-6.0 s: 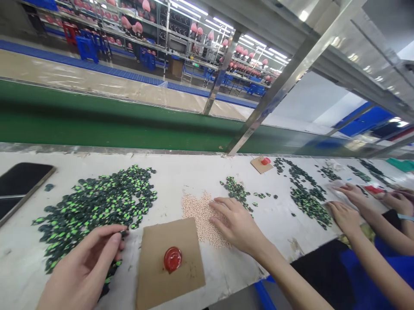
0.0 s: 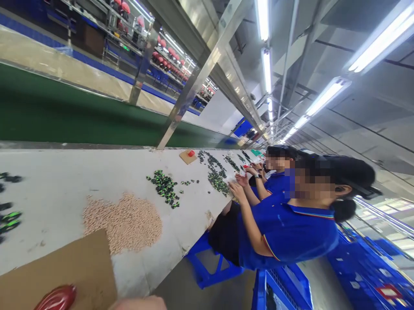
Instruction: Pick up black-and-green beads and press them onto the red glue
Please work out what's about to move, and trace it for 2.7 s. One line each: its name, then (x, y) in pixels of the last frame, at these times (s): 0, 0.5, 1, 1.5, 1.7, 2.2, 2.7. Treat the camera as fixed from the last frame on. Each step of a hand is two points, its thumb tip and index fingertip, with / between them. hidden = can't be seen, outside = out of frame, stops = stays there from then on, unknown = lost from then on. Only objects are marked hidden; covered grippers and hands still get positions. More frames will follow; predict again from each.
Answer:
tiny peach piece: hidden hidden outside (76, 306) (76, 306) (87, 309) (103, 302)

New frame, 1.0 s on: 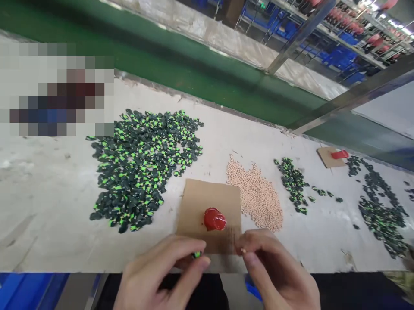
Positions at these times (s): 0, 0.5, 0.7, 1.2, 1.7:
black-and-green bead: (197, 255) (199, 233) (199, 234) (208, 238) (218, 243)
tiny peach piece: (244, 251) (227, 227) (227, 227) (250, 241) (245, 241)
left hand: (201, 258)/(211, 252) (193, 240)/(203, 232) (193, 240)/(203, 232) unknown
right hand: (245, 250)/(242, 259) (231, 229)/(225, 231) (231, 228)/(225, 230) (250, 238)/(247, 244) (249, 243)/(245, 248)

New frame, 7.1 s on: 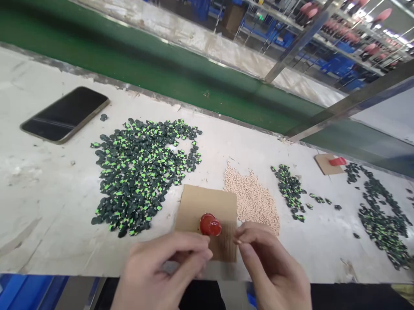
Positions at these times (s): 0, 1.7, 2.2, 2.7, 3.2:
black-and-green bead: hidden hidden (232, 275) (265, 219) hidden
tiny peach piece: (237, 242) (239, 266) hidden hidden hidden
right hand: (239, 241)/(236, 248) (239, 263)/(241, 268) (231, 267)/(231, 280) (272, 221)/(266, 223) (281, 192)/(272, 187)

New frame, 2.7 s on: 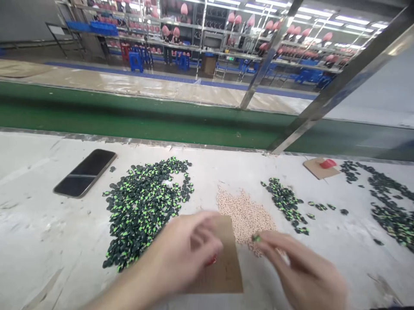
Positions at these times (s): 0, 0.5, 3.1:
left hand: (212, 233)/(217, 215) (198, 174)/(197, 169) (191, 267)/(199, 260)
right hand: (262, 240)/(258, 242) (270, 209)/(265, 204) (229, 263)/(229, 275)

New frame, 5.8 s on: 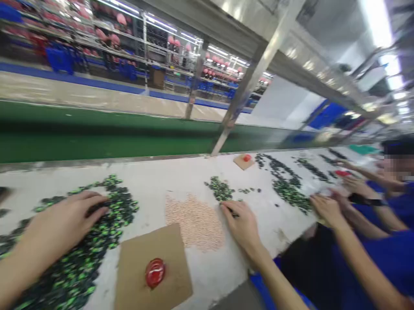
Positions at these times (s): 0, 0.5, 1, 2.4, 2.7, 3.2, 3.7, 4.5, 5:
black-and-green bead: hidden hidden hidden hidden outside outside (150, 308) outside outside
tiny peach piece: hidden hidden hidden (164, 307) (167, 281) (166, 282) (172, 297) hidden hidden
left hand: (100, 205)/(102, 205) (99, 211)/(103, 211) (108, 240)/(112, 228) outside/(156, 303) outside/(138, 295) outside/(137, 301) outside/(152, 304) outside (154, 301)/(153, 280)
right hand: (216, 206)/(217, 201) (190, 213)/(182, 223) (194, 228)/(196, 229) (166, 299)/(166, 309) (174, 278)/(166, 287) (173, 280)/(163, 289) (174, 292)/(172, 301) outside outside

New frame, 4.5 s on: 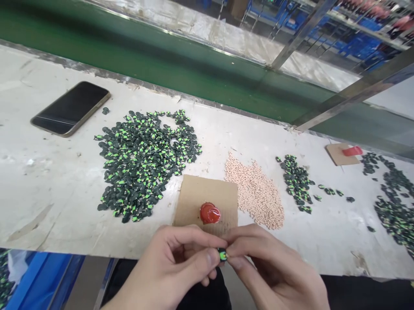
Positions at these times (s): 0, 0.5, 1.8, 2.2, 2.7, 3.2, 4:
black-and-green bead: (223, 255) (231, 249) hidden hidden hidden hidden hidden
tiny peach piece: hidden hidden hidden (270, 240) hidden hidden (218, 222)
left hand: (228, 255)/(232, 256) (227, 236)/(219, 216) (209, 206)/(215, 213) (242, 241)/(266, 250) (229, 239)/(250, 243) (218, 239)/(239, 248) (183, 219)/(194, 216)
right hand: (227, 252)/(225, 267) (231, 251)/(232, 254) (269, 191)/(263, 192) (273, 238)/(264, 238) (247, 236)/(241, 233) unknown

